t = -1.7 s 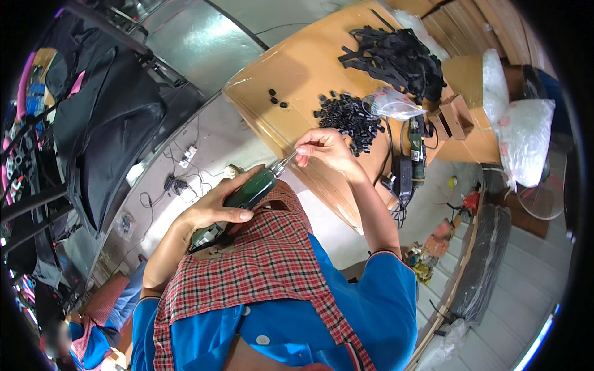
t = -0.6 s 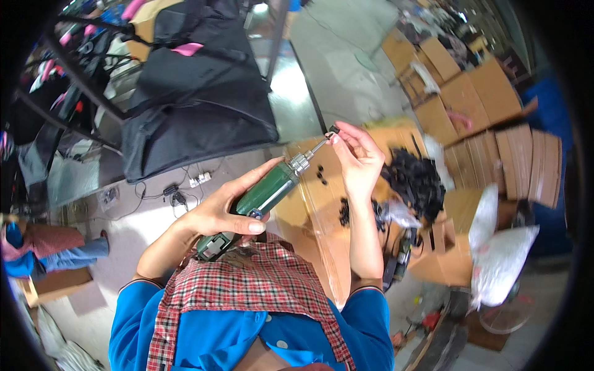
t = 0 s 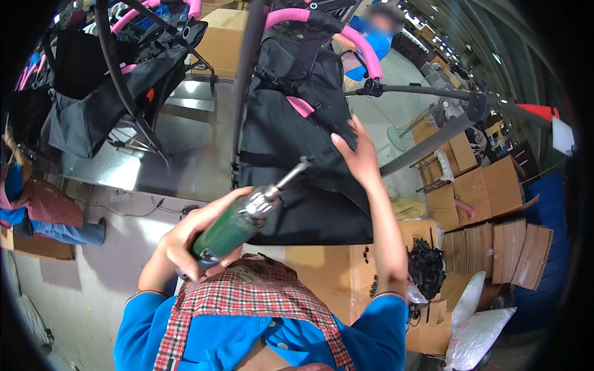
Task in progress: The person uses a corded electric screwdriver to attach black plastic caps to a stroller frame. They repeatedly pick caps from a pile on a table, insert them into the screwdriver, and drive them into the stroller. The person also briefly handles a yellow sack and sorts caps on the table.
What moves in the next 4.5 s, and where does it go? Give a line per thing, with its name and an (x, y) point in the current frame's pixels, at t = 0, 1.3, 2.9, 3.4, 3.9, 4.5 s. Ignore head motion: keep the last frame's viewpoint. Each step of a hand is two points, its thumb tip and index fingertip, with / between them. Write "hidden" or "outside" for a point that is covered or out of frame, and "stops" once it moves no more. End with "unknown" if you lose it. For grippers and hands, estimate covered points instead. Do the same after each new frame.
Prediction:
green electric screwdriver: (232, 227) (214, 107) (201, 242) (208, 204) (246, 186) (317, 220)
black stroller with pink bar: (299, 134) (199, 65) (189, 99) (119, 73) stops
black plastic cap: (307, 160) (265, 10) hidden hidden hidden hidden
left hand: (199, 285)/(251, 191) (197, 144)/(231, 62) (200, 228)/(207, 230) (219, 203)/(217, 198) (249, 184)/(248, 184) (327, 224)/(327, 218)
right hand: (338, 145)/(358, 121) (297, 18)/outside (249, 107)/(254, 100) (180, 121)/(178, 124) (325, 196)/(323, 196) (377, 297)/(380, 298)

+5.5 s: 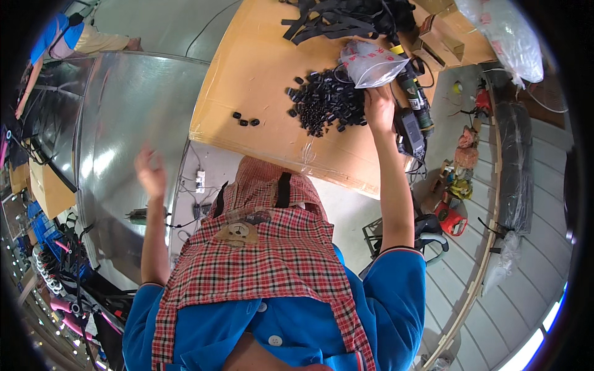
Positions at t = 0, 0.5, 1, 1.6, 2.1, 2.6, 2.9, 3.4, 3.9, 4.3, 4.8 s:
black plastic cap: hidden hidden (326, 149) (302, 151) (260, 129) stops
black plastic cap: hidden hidden hidden hidden hidden (341, 151) (329, 149) (319, 140) (308, 135) (299, 131) (287, 125)
left hand: (162, 160)/(151, 148) (311, 127)/(306, 124) (312, 141)/(310, 137) (301, 152)/(299, 145) (311, 128)/(310, 126) (313, 155)/(313, 151) (306, 153)/(304, 150) (300, 149)/(297, 140) (307, 118)/(305, 115) (309, 119)/(307, 118) (314, 152)/(312, 149)
right hand: (369, 93)/(367, 83) (350, 128)/(354, 126) (322, 151)/(325, 144) (306, 160)/(305, 151) (343, 133)/(341, 125) (315, 158)/(315, 148) (310, 157)/(311, 149) (305, 157)/(301, 146) (346, 126)/(348, 119) (347, 136)/(348, 128) (316, 152)/(316, 144)

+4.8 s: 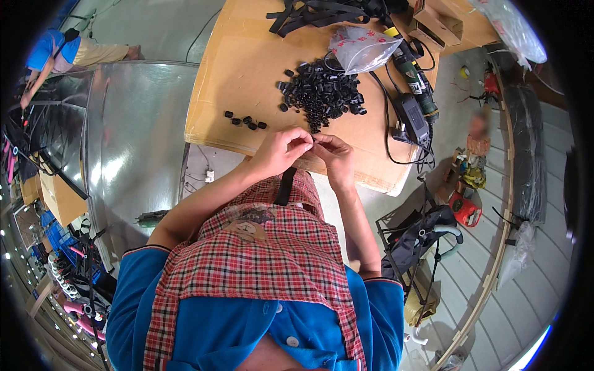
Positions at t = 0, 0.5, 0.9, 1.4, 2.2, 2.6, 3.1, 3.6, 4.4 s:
black plastic cap: (314, 139) (304, 139) (292, 131) hidden hidden hidden (262, 124) stops
black plastic cap: hidden hidden hidden (339, 121) (288, 132) (277, 125) (264, 117) stops
black plastic cap: hidden hidden hidden hidden hidden (361, 112) (324, 132) (270, 113) (269, 118)
left hand: (310, 145)/(308, 141) (299, 143)/(298, 138) (288, 132)/(284, 128) (307, 121)/(307, 116) (289, 137)/(287, 128) (294, 105)/(292, 101) (316, 134)/(315, 130) (275, 117)/(275, 109) (309, 139)/(306, 135)
right hand: (313, 144)/(313, 136) (305, 143)/(304, 135) (308, 138)/(309, 128) (335, 124)/(340, 122) (315, 141)/(314, 129) (363, 115)/(361, 107) (322, 137)/(323, 129) (330, 125)/(329, 114) (312, 140)/(312, 130)

